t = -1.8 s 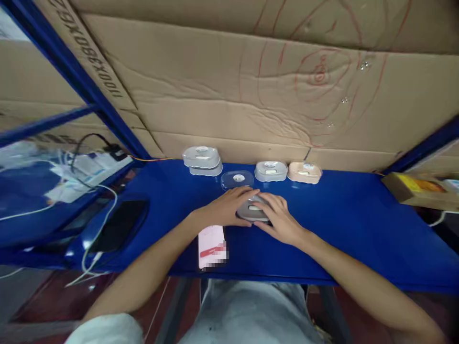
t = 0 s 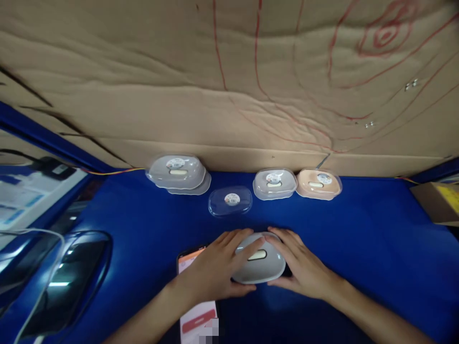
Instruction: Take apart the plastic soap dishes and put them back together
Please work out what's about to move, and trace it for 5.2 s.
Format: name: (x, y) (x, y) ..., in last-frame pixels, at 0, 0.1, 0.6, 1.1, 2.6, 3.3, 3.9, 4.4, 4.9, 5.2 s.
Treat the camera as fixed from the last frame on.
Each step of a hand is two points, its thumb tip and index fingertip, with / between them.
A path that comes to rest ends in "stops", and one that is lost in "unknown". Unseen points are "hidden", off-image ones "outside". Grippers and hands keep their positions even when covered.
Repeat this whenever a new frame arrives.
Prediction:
grey slotted soap dish tray: (258, 258) (260, 250) (261, 263) (259, 273) (261, 263) (244, 249) (246, 244) (247, 247) (244, 262) (244, 262)
cream soap dish base: hidden hidden hidden hidden hidden (253, 321) (256, 328) outside stops
grey slotted soap dish tray: (275, 186) (275, 186) (275, 186) (275, 186) (275, 186) (275, 186) (275, 186) (272, 185) (297, 227) (281, 272)
clear soap dish lid with sticker: (275, 181) (275, 181) (275, 181) (275, 181) (275, 181) (275, 181) (275, 181) (272, 179) (298, 222) (282, 268)
left hand: (251, 281)/(264, 235) (253, 280)/(266, 236) (251, 278)/(266, 236) (249, 271)/(261, 234) (255, 281)/(265, 236) (244, 245)/(244, 213) (246, 238)/(241, 203) (249, 242)/(246, 214) (258, 253)/(259, 220) (280, 318)/(262, 230)
right hand: (269, 279)/(264, 233) (269, 275)/(264, 232) (269, 275)/(264, 233) (269, 265)/(270, 219) (272, 273)/(270, 233) (274, 274)/(264, 262) (273, 297)/(262, 285) (274, 196)/(272, 175) (297, 242)/(300, 218) (287, 306)/(282, 266)

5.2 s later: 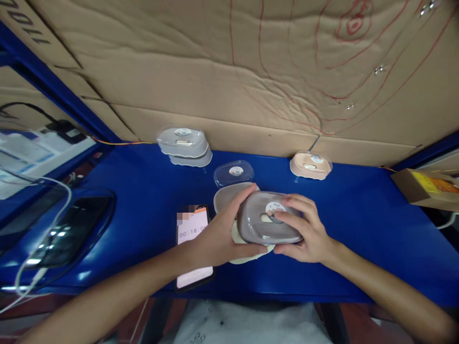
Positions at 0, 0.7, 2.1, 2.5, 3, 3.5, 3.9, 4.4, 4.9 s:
cream soap dish base: (247, 250) (247, 250) (258, 238) (257, 240) (250, 232) (246, 228) (244, 221) (234, 221) (234, 221)
grey slotted soap dish tray: (270, 220) (263, 218) (284, 196) (288, 197) (282, 188) stops
cream soap dish base: hidden hidden (287, 280) (287, 280) (298, 251) (293, 229) (290, 222) (295, 224) (295, 224)
clear soap dish lid with sticker: (271, 215) (270, 169) (274, 170) stops
peach slotted soap dish tray: (311, 167) (311, 167) (311, 167) (311, 167) (311, 167) (311, 167) (311, 167) (313, 174) (323, 172)
clear soap dish lid with sticker: (312, 162) (312, 162) (312, 162) (312, 162) (312, 162) (312, 162) (312, 162) (315, 170) (326, 168)
left hand: (267, 254)/(255, 187) (262, 242)/(250, 180) (262, 255)/(272, 252) (261, 270)/(269, 243) (239, 250)/(257, 229) (235, 243)/(257, 223) (233, 236)/(253, 209) (247, 248)/(266, 221) (257, 237)/(268, 204)
right hand: (275, 253)/(271, 217) (274, 181)/(270, 167) (288, 213)/(286, 194) (293, 217)/(286, 195) (302, 253)/(285, 242) (294, 226)/(283, 206) (289, 222)/(280, 195) (310, 181)/(318, 165) (313, 184)/(332, 160)

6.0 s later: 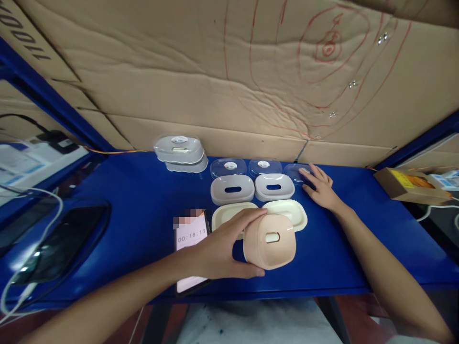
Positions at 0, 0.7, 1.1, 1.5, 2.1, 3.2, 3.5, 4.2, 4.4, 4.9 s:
cream soap dish base: (232, 216) (232, 216) (232, 216) (232, 216) (232, 216) (232, 216) (232, 216) (232, 216) (232, 216) (239, 209)
peach slotted soap dish tray: (270, 240) (266, 224) (270, 218) (321, 191) (310, 190) stops
cream soap dish base: hidden hidden (259, 234) (265, 232) (266, 231) (325, 214) (328, 218) (327, 220) stops
left hand: (264, 280)/(269, 209) (260, 255)/(256, 196) (261, 254)/(257, 194) (262, 262)/(261, 205) (262, 262)/(261, 204) (256, 253)/(269, 219) (255, 251)/(269, 231) (255, 248)/(266, 236) (253, 243)/(263, 232) (234, 236)/(244, 211)
right hand: (303, 185)/(299, 172) (268, 260)/(264, 207) (281, 245)/(268, 206) (321, 206)/(320, 177) (311, 205)/(308, 175) (332, 233)/(321, 207) (336, 231)/(325, 208) (327, 238)/(312, 206) (320, 233)/(310, 209) (254, 242)/(246, 216)

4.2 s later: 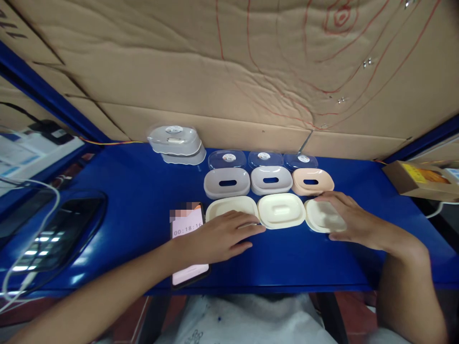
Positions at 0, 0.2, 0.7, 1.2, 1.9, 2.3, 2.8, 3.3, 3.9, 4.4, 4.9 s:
grey slotted soap dish tray: (227, 183) (227, 183) (227, 183) (227, 183) (223, 176) (227, 170) (257, 223) (243, 227) (247, 232) (247, 230) (243, 216)
cream soap dish base: (232, 211) (232, 211) (232, 215) (233, 219) (202, 202) (194, 210) (248, 229) (240, 229) (245, 233) (245, 231) hidden
cream soap dish base: (329, 216) (329, 216) (316, 212) stops
left hand: (252, 243)/(264, 232) (251, 238)/(261, 228) (231, 231)/(241, 206) (227, 235)/(239, 204) (196, 223)/(205, 186) (185, 231)/(195, 192) (245, 262)/(244, 192) (237, 268)/(243, 205) (232, 279)/(249, 210) (236, 276)/(250, 209) (233, 244)/(240, 196)
right hand: (329, 234)/(314, 201) (321, 229)/(312, 204) (251, 237)/(243, 211) (240, 236)/(236, 205) (235, 194)/(227, 188) (238, 188)/(230, 180) (280, 250)/(262, 243) (266, 250)/(252, 243) (266, 254)/(253, 242) (263, 246)/(251, 245) (234, 177)/(223, 157)

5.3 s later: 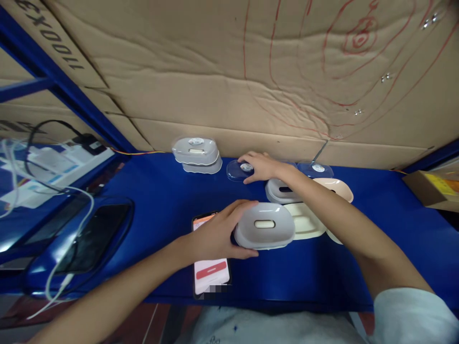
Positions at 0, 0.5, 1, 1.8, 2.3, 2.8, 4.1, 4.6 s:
grey slotted soap dish tray: (265, 226) (268, 226) (269, 240) (270, 244) (266, 243) (272, 236) (274, 258) (282, 240)
clear soap dish lid with sticker: (242, 170) (274, 197) (272, 238) (272, 242) (267, 240) (275, 235) (281, 268) (283, 247)
left hand: (256, 259)/(260, 204) (262, 259)/(252, 191) (261, 272)/(265, 213) (264, 281)/(271, 223) (258, 291)/(260, 216) (259, 284)/(251, 202) (258, 297)/(274, 251) (259, 318)/(265, 225)
right hand: (245, 183)/(237, 164) (281, 227)/(275, 190) (280, 265)/(274, 228) (285, 283)/(274, 228) (282, 275)/(276, 246) (286, 277)/(295, 234) (301, 261)/(279, 212) (293, 270)/(291, 213)

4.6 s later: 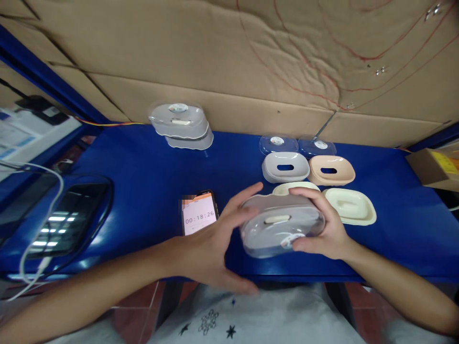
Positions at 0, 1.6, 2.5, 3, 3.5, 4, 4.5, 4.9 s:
grey slotted soap dish tray: (280, 222) hidden (239, 145) stops
clear soap dish lid with sticker: (282, 230) hidden (240, 141) stops
grey slotted soap dish tray: (285, 167) (285, 167) (285, 167) (289, 172) (273, 202) (268, 203) (269, 225) (277, 232)
cream soap dish base: (296, 190) (299, 198) (268, 212) (268, 214) (265, 219) (264, 218) hidden hidden
right hand: (290, 251)/(290, 192) (277, 215)/(274, 208) (295, 189)/(286, 173) (295, 193)/(287, 181) (289, 227)/(281, 213) (273, 236)/(264, 210) (284, 241)/(264, 233) (288, 267)/(282, 225)

